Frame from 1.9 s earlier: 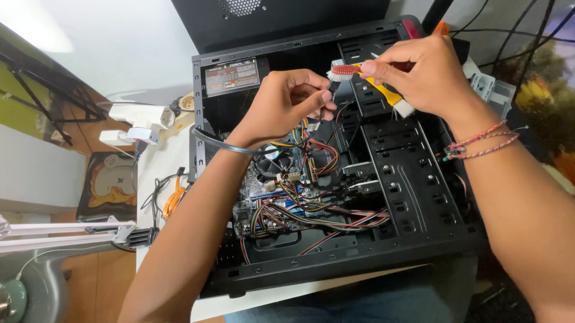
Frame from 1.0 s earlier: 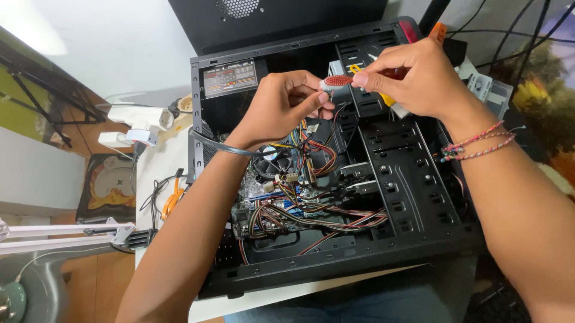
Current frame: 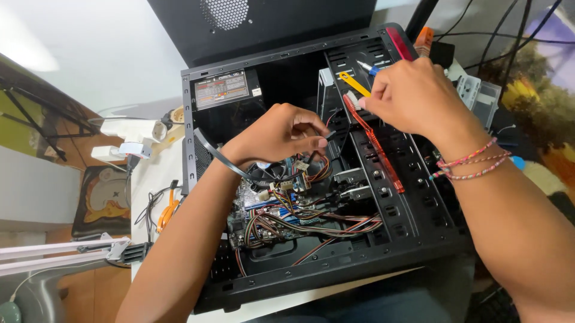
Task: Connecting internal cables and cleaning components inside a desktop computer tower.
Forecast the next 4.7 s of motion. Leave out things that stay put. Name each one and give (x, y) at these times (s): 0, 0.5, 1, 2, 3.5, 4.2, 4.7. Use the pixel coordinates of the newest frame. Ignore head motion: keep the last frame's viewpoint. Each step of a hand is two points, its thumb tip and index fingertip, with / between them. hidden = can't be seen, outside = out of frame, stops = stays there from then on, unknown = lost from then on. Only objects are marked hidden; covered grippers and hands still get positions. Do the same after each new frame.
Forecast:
yellow cleaning brush: (364, 91) (371, 87) (330, 106) (327, 103) (324, 102) (331, 90) (327, 98)
flat black SATA cable: (234, 168) (232, 166) (222, 162) (220, 185) (211, 192) stops
left hand: (323, 144)/(325, 139) (320, 136)/(322, 135) (309, 130)/(312, 127) (312, 136)/(310, 124) (310, 129)/(310, 119) (305, 115)/(312, 112) (303, 111)/(313, 106)
right hand: (365, 103)/(384, 102) (376, 101)/(390, 95) (328, 117)/(322, 110) (330, 109)/(326, 101) (332, 104)/(326, 97) (338, 90)/(332, 85) (339, 96)/(332, 96)

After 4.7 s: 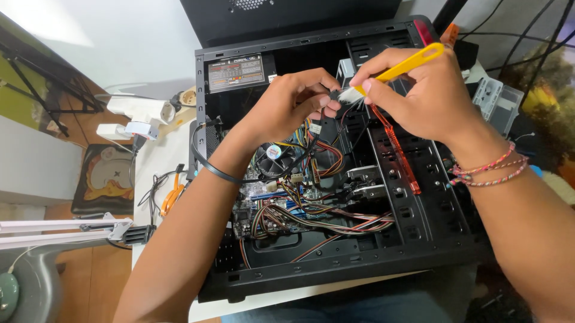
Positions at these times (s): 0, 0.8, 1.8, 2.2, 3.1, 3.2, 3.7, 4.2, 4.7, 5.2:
yellow cleaning brush: (390, 74) (392, 81) (383, 61) (384, 59) (388, 46) (379, 55) (379, 62) (371, 70) (384, 65) (379, 73)
flat black SATA cable: (220, 174) (222, 174) (220, 172) (220, 174) (224, 175) (227, 177) (238, 200) (241, 198) stops
left hand: (325, 97)/(337, 92) (330, 97)/(338, 95) (328, 91)/(329, 77) (329, 93)/(324, 80) (336, 108)/(321, 84) (337, 113)/(322, 85) (332, 123)/(319, 100) (332, 123)/(323, 104) (337, 120)/(322, 102) (335, 120)/(320, 101)
right hand: (367, 83)/(360, 82) (364, 87)/(360, 88) (365, 67)/(362, 62) (371, 63)/(371, 53) (380, 55)/(380, 45) (366, 67)/(367, 56) (358, 78)/(367, 65) (353, 83)/(361, 79) (363, 82)/(372, 73) (360, 91)/(368, 85)

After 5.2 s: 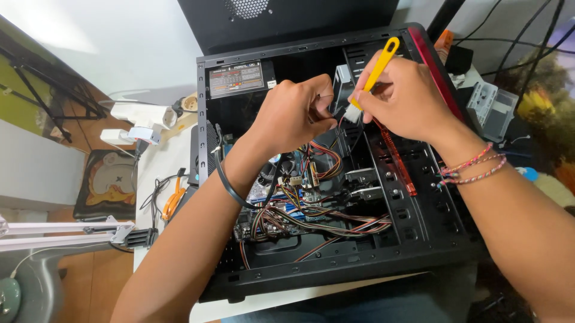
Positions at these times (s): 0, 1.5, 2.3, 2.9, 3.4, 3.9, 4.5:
yellow cleaning brush: (373, 79) (397, 114) (354, 123) stops
flat black SATA cable: (239, 200) (240, 197) (224, 217) (242, 129) (309, 120) (295, 121) (321, 132)
left hand: (332, 125)/(317, 107) (331, 121)/(311, 104) (323, 141)/(311, 117) (283, 205)/(295, 173) (285, 211)/(288, 205) (294, 239)/(287, 243) (287, 233)/(286, 230)
right hand: (355, 96)/(363, 91) (383, 98)/(396, 90) (331, 142)/(328, 133) (309, 176)/(303, 163) (307, 177)/(308, 165) (307, 188)/(293, 174) (321, 198)/(311, 198)

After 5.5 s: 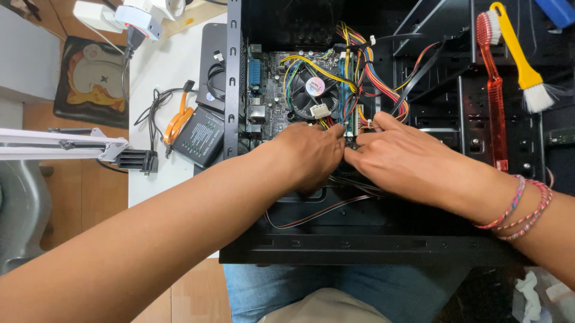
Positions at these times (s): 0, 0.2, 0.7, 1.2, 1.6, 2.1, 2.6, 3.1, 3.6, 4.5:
flat black SATA cable: (431, 61) (431, 62) (428, 64) (425, 65) (426, 65) (425, 64) (423, 61) (420, 57) (433, 56) (373, 57)
left hand: (327, 163)/(329, 149) (326, 164)/(328, 150) (328, 151)/(326, 150) (329, 156)/(336, 147) (328, 154)/(336, 148) (326, 156)/(332, 148) (323, 157)/(329, 148) (311, 165)/(333, 137) (312, 159)/(330, 139) (314, 160)/(330, 139)
right hand: (365, 163)/(362, 161) (363, 165)/(363, 165) (366, 169)/(373, 170) (366, 167)/(375, 167) (364, 166)/(376, 167) (364, 169)/(374, 172) (356, 167)/(369, 168) (353, 162)/(363, 165) (343, 170)/(363, 165) (361, 160)/(373, 161)

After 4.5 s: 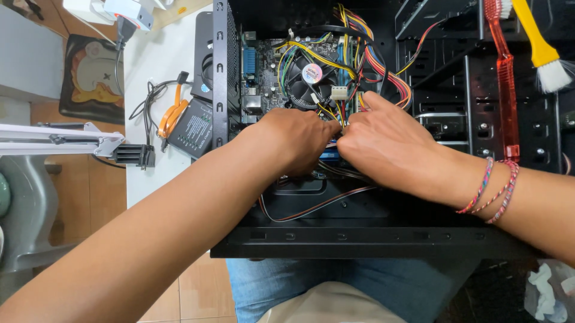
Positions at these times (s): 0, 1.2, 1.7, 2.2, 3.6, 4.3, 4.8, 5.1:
flat black SATA cable: (370, 43) (369, 39) (367, 32) (396, 99) (437, 64) (363, 22) (368, 10) (379, 1)
left hand: (312, 154)/(328, 132) (309, 150)/(326, 131) (310, 155)/(318, 135) (315, 147)/(333, 136) (340, 158)/(335, 140) (360, 117)/(345, 106) (376, 126)/(396, 94) (374, 112)/(381, 97)
right hand: (360, 153)/(372, 153) (349, 151)/(360, 155) (356, 146)/(362, 146) (412, 70)/(397, 70) outside (468, 12)/outside outside outside

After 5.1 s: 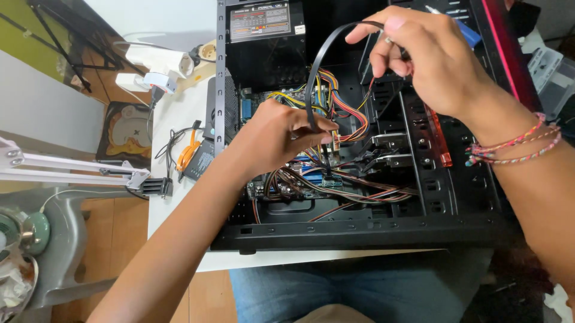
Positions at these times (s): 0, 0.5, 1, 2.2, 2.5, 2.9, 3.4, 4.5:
flat black SATA cable: (314, 70) (323, 96) (312, 69) (317, 78) (318, 82) (307, 114) (329, 124) (324, 105)
left hand: (328, 140)/(332, 129) (308, 119)/(297, 117) (309, 101)/(324, 77) (283, 99)/(286, 72) (301, 102)/(299, 83) (263, 118)/(274, 100) (326, 134)/(323, 125) (310, 119)/(301, 116)
right hand: (392, 22)/(356, 37) (365, 70)/(373, 63) (377, 58)/(391, 57) (397, 59)/(390, 48) (395, 49)/(382, 51) (355, 105)/(355, 105) (345, 126)/(342, 122) (381, 111)/(376, 98)

